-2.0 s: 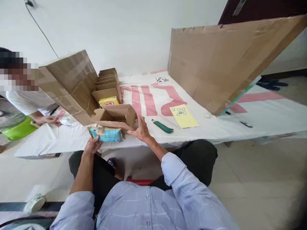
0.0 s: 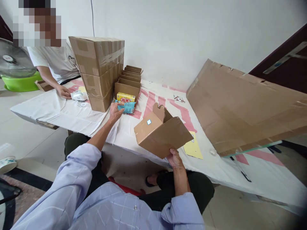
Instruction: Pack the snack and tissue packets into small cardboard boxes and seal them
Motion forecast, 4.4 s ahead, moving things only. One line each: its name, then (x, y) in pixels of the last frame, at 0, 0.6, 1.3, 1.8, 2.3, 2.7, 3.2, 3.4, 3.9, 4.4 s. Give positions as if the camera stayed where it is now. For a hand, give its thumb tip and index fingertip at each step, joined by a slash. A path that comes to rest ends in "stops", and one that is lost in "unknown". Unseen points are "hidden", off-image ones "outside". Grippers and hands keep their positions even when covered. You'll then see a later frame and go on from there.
small open cardboard box: (162, 133) (148, 134) (146, 135) (145, 139) (145, 139) (146, 140) (147, 143) (148, 144) stops
small white and blue label: (149, 122) (146, 130) (146, 132) (145, 137) (145, 139) (147, 141) (149, 145) (150, 146) (152, 148) (152, 150)
left hand: (126, 110)/(123, 107) (138, 141)/(139, 113) (141, 122)/(148, 110) (140, 127)/(147, 116) (140, 129)/(146, 117) (139, 131)/(146, 119) (141, 134)/(147, 122) (141, 136)/(147, 123) (143, 140)/(148, 126) (143, 141)/(148, 128)

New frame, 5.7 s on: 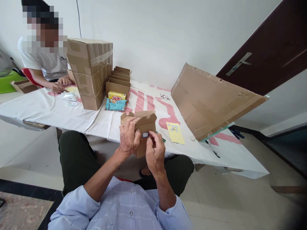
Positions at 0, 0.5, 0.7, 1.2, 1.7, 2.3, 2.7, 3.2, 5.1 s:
small open cardboard box: (142, 131) (142, 131) (142, 131) (142, 131) (142, 131) (142, 131) (137, 131) hidden (125, 131)
small white and blue label: (145, 135) (145, 134) (145, 135) (146, 135) (147, 135) (147, 135) (167, 135) (181, 135) (174, 128)
left hand: (137, 129)/(140, 119) (137, 129)/(140, 119) (137, 129)/(140, 120) (137, 128)/(140, 120) (137, 128)/(140, 119) (137, 128)/(139, 119) (128, 124)/(129, 118) unknown
right hand: (150, 138)/(146, 133) (148, 136)/(146, 134) (148, 133)/(146, 135) (148, 134)/(147, 136) (148, 134)/(146, 136) (148, 134)/(147, 139) (162, 134)/(161, 137) (179, 135)/(179, 138) (174, 127)/(172, 128)

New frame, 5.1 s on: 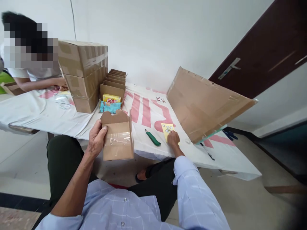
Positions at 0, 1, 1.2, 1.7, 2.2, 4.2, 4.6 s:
blue snack packet: (110, 107) (110, 107) (110, 107) (110, 107) (110, 107) (113, 120) (111, 115)
small open cardboard box: (118, 135) (117, 136) (125, 124) (125, 128) (128, 127) (114, 101) (110, 100)
left hand: (107, 127)/(109, 123) (99, 119)/(98, 128) unknown
right hand: (169, 130)/(167, 131) (132, 137)/(132, 127) (133, 131)/(139, 120) (132, 137)/(133, 129) (135, 139)/(137, 130) (120, 110)/(129, 99) (129, 123)/(133, 114)

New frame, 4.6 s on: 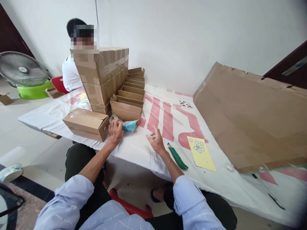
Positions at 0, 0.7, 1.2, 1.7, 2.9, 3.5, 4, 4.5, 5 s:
blue snack packet: (127, 125) (126, 122) (128, 113) (131, 106) (131, 102) stops
small taped cardboard box: (86, 124) (86, 124) (86, 124) (86, 124) (86, 124) (86, 124) (101, 129) (112, 134) (111, 133)
left hand: (121, 129)/(122, 125) (128, 126)/(125, 127) (130, 117)/(127, 119) (132, 109)/(131, 110) (145, 116)/(144, 113) (77, 111)/(73, 107) (88, 120)/(87, 116) (100, 124)/(98, 120) (99, 124)/(97, 119)
right hand: (147, 135)/(151, 124) (155, 150)/(153, 144) (156, 150)/(154, 145) (156, 150)/(155, 145) (155, 150)/(153, 147) (160, 152)/(158, 149) (175, 157)/(176, 153) (128, 146)/(130, 142) (127, 143)/(129, 142)

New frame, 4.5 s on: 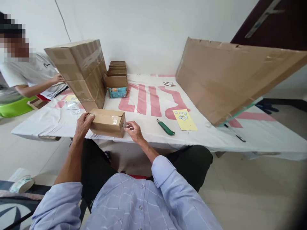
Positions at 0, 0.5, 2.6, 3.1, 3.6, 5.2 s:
small taped cardboard box: (107, 123) (107, 122) hidden hidden (109, 122) (125, 123)
right hand: (123, 128)/(124, 125) (122, 127)/(124, 125) (192, 121)/(189, 122) (191, 123)/(188, 123) (190, 123)/(187, 124) unknown

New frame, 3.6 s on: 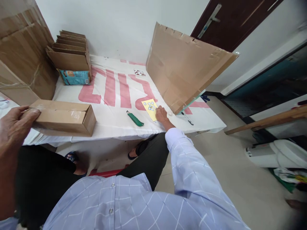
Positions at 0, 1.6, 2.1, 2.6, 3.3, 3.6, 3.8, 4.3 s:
small taped cardboard box: (62, 118) (87, 117) (96, 115) (92, 116) (97, 118) stops
left hand: (41, 113)/(33, 107) (66, 134)/(62, 109) (85, 137)/(68, 108) (100, 132)/(78, 110) (108, 131)/(89, 113) (109, 131)/(89, 113) stops

